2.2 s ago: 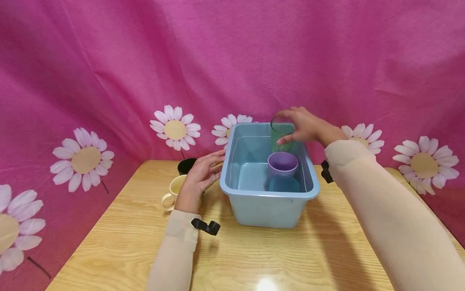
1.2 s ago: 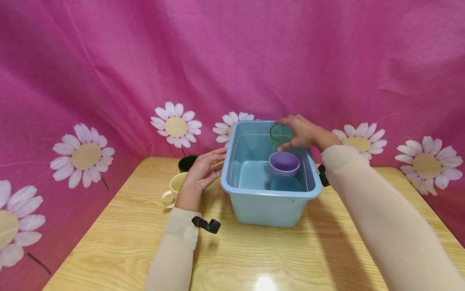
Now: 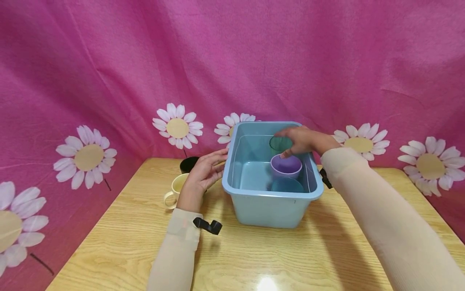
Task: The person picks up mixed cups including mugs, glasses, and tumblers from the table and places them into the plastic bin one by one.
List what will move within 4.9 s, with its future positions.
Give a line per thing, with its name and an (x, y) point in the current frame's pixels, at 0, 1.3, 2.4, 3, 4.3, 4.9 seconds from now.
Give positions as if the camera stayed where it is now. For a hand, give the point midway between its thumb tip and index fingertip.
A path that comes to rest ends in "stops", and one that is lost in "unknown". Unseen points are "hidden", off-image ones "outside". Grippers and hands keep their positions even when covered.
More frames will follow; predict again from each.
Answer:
right hand: (278, 146) (280, 142) (301, 133) (309, 144) (312, 149) (311, 149)

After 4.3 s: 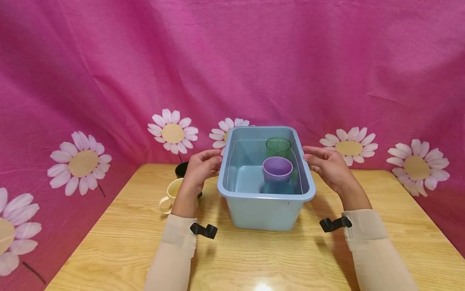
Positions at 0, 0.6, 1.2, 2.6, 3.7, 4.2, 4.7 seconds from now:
pale yellow mug: (173, 192) (173, 192) (173, 192) (173, 192) (196, 200) (200, 195) (206, 190)
left hand: (225, 155) (219, 160) (208, 171) (195, 191) (192, 192) (192, 190) (193, 185)

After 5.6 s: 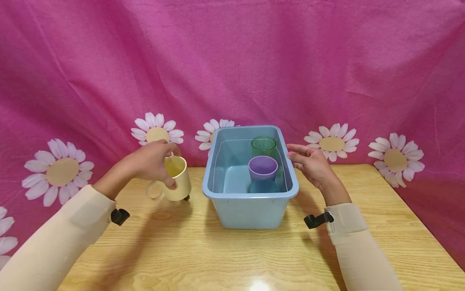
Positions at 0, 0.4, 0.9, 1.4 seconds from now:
pale yellow mug: (176, 179) (177, 168) (184, 155) (196, 148)
left hand: (182, 171) (184, 161) (188, 148) (200, 142)

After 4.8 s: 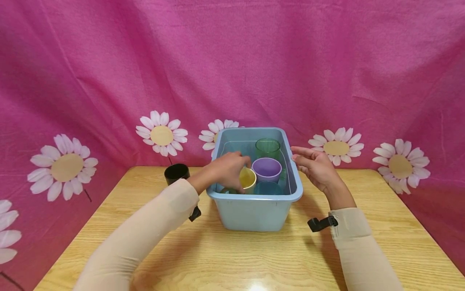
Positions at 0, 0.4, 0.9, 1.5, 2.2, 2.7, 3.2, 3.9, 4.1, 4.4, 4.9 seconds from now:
left hand: (250, 180) (250, 182) (249, 185) (251, 182) (251, 167) (230, 148) (202, 149) (191, 162) (191, 169) (187, 177) (186, 176)

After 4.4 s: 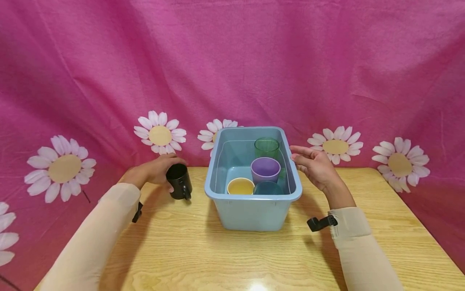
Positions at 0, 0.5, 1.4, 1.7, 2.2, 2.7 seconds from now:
black mug: (179, 182) (179, 183) (177, 174) (177, 168) (178, 156) (182, 143)
left hand: (186, 177) (185, 177) (183, 167) (181, 159) (180, 147) (186, 136)

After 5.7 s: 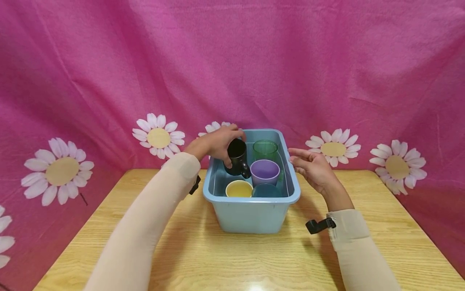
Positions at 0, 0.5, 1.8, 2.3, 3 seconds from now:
black mug: (236, 157) (238, 163) (240, 169) stops
left hand: (242, 153) (243, 160) (244, 169) stops

